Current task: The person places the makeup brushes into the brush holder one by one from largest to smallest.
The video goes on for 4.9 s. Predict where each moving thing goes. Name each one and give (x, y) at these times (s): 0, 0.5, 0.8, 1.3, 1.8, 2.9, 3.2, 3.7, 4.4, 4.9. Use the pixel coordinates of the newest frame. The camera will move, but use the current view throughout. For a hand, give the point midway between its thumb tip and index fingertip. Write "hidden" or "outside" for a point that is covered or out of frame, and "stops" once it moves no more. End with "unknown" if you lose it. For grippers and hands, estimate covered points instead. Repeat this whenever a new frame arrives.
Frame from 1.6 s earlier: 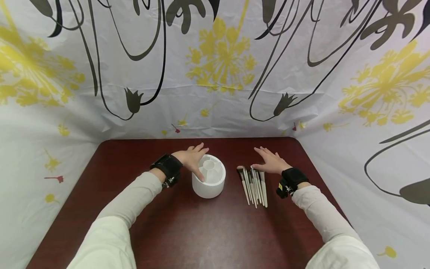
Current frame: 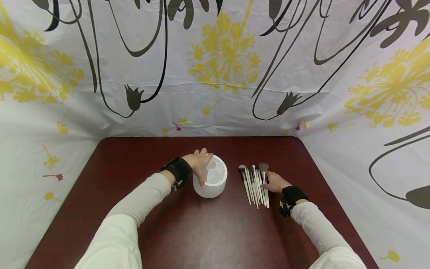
large fluffy powder brush: (265, 184) (265, 184) (265, 184) (265, 183) (265, 178) (253, 155) (245, 152) (236, 150) (225, 149) (223, 154)
right hand: (268, 179) (268, 180) (267, 183) (268, 181) (266, 173) (256, 151) (248, 150) (239, 148) (229, 147) (226, 152)

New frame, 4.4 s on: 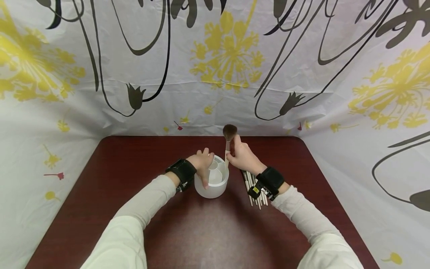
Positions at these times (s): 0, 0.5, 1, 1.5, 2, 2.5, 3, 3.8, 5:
large fluffy powder brush: (228, 149) (225, 154) (224, 158) (223, 162) (223, 164) (221, 166) (221, 166) (219, 155) (219, 155)
right hand: (231, 147) (229, 152) (228, 157) (227, 159) (226, 163) (225, 165) (226, 166) (243, 165) (248, 181)

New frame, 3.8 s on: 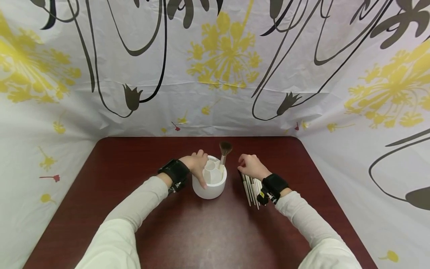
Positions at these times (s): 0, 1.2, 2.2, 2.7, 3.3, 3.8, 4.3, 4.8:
medium tan-tipped brush with dark band: (245, 186) (245, 186) (245, 184) (246, 182) (246, 174) (244, 169) (239, 164) (233, 160)
right hand: (241, 166) (246, 182) (245, 176) (245, 177) (247, 170) (245, 165) (241, 160) (236, 158)

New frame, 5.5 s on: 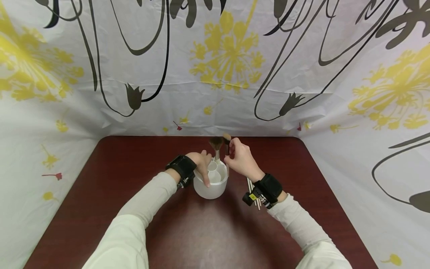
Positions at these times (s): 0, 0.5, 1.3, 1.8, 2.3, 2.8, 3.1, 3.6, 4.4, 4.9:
medium tan-tipped brush with dark band: (227, 156) (224, 158) (222, 163) (222, 166) (221, 168) (220, 169) (219, 169) (219, 163) stops
right hand: (231, 153) (228, 154) (227, 161) (227, 165) (227, 168) (227, 170) (227, 170) (247, 165) (260, 173) (257, 179)

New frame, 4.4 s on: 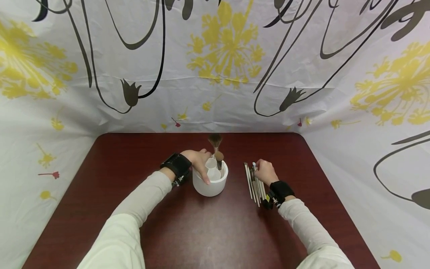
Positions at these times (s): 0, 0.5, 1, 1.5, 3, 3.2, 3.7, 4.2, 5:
small flat dark-bristled brush: hidden hidden hidden hidden (256, 184) (256, 184) (255, 179) (255, 175) (254, 169)
left hand: (214, 170) (210, 170) (209, 167) (209, 168) (209, 170) (209, 170) (209, 169) (209, 162) (211, 168)
right hand: (260, 170) (256, 177) (257, 179) (257, 178) (258, 179) (258, 177) (254, 168) (254, 163) (255, 159)

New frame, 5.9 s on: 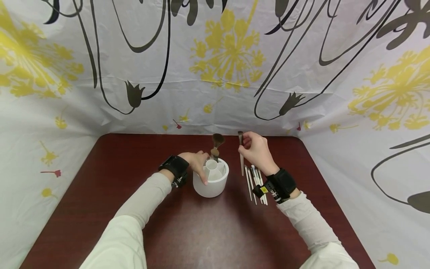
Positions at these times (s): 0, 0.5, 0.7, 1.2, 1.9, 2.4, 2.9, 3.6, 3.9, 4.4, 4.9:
small flat dark-bristled brush: (242, 153) (232, 150) (230, 150) (227, 153) (225, 161) (224, 165) (223, 168) (220, 165) stops
right hand: (244, 142) (235, 140) (234, 140) (232, 145) (230, 154) (228, 160) (226, 163) (231, 163) (242, 158) (253, 164) (253, 171)

